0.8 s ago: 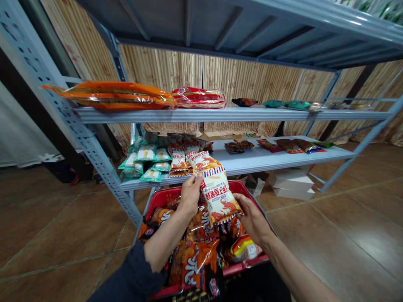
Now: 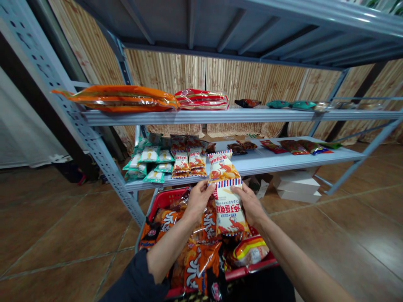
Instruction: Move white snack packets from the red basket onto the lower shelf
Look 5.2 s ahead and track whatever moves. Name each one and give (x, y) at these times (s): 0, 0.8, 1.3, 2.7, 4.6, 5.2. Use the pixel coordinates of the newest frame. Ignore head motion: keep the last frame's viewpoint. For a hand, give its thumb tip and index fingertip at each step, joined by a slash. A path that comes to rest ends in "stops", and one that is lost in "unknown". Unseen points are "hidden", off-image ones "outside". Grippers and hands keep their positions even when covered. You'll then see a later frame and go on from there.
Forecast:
white snack packets with striped edges: (227, 191) (210, 189) (211, 194) (211, 193) (232, 183) (233, 183)
left hand: (216, 185)/(214, 180) (209, 181)/(209, 174) (204, 181)/(207, 176) (204, 184)/(209, 181) (203, 176)/(216, 170) (197, 176)/(209, 172)
right hand: (233, 189)/(230, 179) (210, 204)/(209, 179) (220, 194)/(216, 179) (227, 155)/(224, 152) (234, 182)/(234, 172) (237, 179)/(237, 171)

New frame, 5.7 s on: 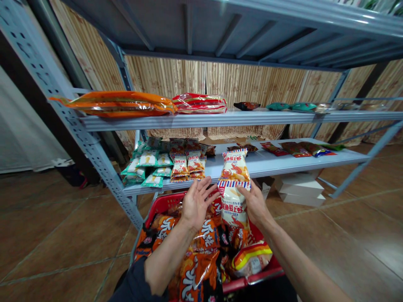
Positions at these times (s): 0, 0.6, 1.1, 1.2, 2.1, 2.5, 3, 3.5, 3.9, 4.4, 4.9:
white snack packets with striped edges: (234, 188) (231, 188) (220, 191) (220, 191) (222, 191) (224, 192) (221, 190) (218, 188) (218, 187) (218, 188) (219, 180)
left hand: (197, 180)/(209, 178) (195, 182)/(206, 180) (186, 182)/(197, 179) (185, 182)/(197, 179) (195, 181)/(205, 181) (202, 180)/(208, 181) (206, 179)/(207, 179) (207, 180)/(205, 179) (207, 178)/(206, 178) (212, 185)/(214, 181) (215, 184)/(216, 183)
right hand: (238, 185)/(239, 174) (235, 184)/(235, 175) (226, 186)/(222, 183) (225, 187)/(220, 183) (226, 187)/(224, 182) (228, 187)/(225, 182) (226, 185)/(224, 178) (226, 180)/(222, 176) (225, 179)/(223, 176) (223, 178)/(222, 174) (223, 174)/(224, 170)

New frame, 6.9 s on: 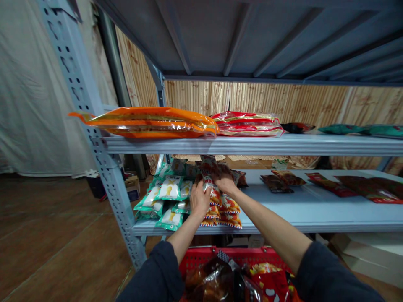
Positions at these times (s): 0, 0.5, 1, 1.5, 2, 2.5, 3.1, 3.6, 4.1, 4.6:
left hand: (209, 187)/(203, 180) (209, 189)/(204, 181) (208, 201)/(204, 189) outside/(263, 301) outside outside outside outside outside outside
right hand: (213, 174)/(211, 173) (217, 184)/(218, 176) (226, 186)/(226, 177) (270, 251)/(259, 242) outside/(315, 301) outside outside outside outside outside

